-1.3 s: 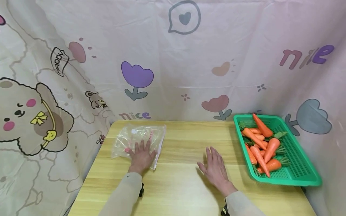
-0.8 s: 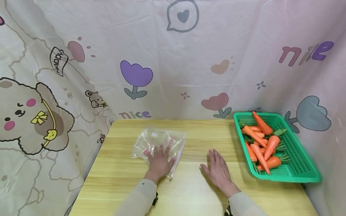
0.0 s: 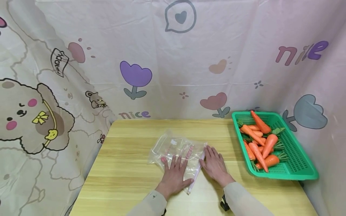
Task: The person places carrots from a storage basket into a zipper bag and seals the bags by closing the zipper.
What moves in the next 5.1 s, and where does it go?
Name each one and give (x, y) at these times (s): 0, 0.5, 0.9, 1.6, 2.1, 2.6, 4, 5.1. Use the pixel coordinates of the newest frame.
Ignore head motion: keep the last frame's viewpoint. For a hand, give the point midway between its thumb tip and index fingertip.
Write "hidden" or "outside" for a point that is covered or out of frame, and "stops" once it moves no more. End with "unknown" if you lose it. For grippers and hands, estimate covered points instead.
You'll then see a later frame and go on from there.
clear zipper bag: (177, 158) (176, 160) (175, 158) (171, 152) (181, 151) (181, 153) (185, 158) (187, 160)
left hand: (187, 171) (190, 169) (193, 165) (183, 147) (166, 143) unknown
right hand: (200, 155) (202, 157) (206, 162) (195, 153) (204, 139) (207, 144) (206, 147) (204, 146)

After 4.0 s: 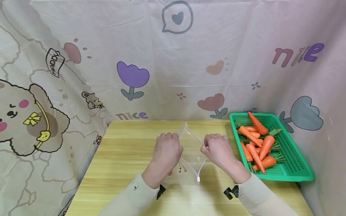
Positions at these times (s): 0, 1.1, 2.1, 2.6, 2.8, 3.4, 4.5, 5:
clear zipper bag: (183, 159) (184, 162) (175, 163) (174, 162) (174, 162) (171, 164) (170, 163) (170, 161)
thick orange carrot: (267, 146) (267, 146) (267, 146) (267, 146) (267, 146) (265, 152) (263, 132) (245, 126)
left hand: (171, 146) (176, 149) (181, 152) (181, 152) (181, 153) (178, 154) (176, 154) (176, 150)
right hand: (203, 149) (202, 147) (204, 154) (222, 146) (239, 140) (268, 143) (274, 137) (252, 131)

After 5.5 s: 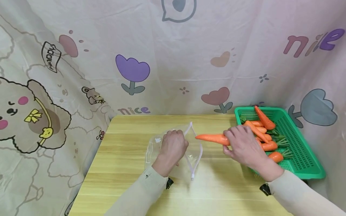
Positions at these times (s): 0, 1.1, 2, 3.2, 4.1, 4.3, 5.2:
thick orange carrot: (215, 139) (190, 150) (165, 151) (161, 146) stops
right hand: (224, 141) (192, 150) (217, 138) (273, 124) stops

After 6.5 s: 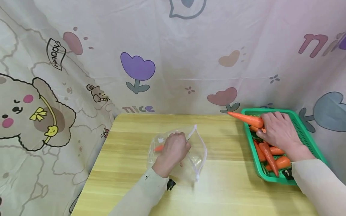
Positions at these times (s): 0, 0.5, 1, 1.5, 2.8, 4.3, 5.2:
thick orange carrot: (249, 119) (226, 133) (205, 148) (194, 153) (168, 154) (166, 151) (166, 150)
left hand: (181, 146) (181, 143) (181, 142) (185, 143) (185, 153) (185, 148) (185, 149)
right hand: (261, 128) (240, 136) (217, 149) (200, 154) (209, 155) (264, 135) (269, 139)

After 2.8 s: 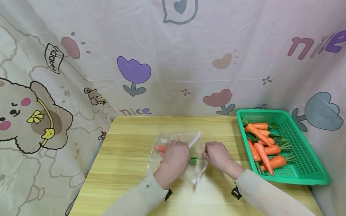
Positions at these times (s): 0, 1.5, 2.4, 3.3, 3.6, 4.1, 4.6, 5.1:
slender carrot with leafy top: (258, 134) (258, 134) (255, 130) (256, 118) (243, 120) (214, 143) (192, 141) (190, 142)
left hand: (181, 154) (181, 149) (180, 149) (178, 145) (178, 145) (178, 144) (182, 145) (183, 145)
right hand: (205, 155) (258, 134) (263, 139) (268, 127) (257, 128) (228, 147) (203, 145) (195, 147)

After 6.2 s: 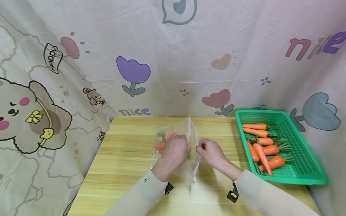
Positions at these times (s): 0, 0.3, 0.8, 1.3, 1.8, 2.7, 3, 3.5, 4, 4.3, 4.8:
thick orange carrot: (162, 151) (160, 153) (157, 156) (157, 155) (157, 154) (156, 154) stops
thick orange carrot: (269, 150) (269, 150) (269, 150) (269, 150) (269, 150) (269, 150) (269, 150) (268, 149) (268, 130) (261, 120) (229, 124)
right hand: (196, 151) (194, 152) (198, 156) (204, 150) (241, 139) (271, 146) (274, 146) (274, 148) (279, 136) (273, 129) (244, 130)

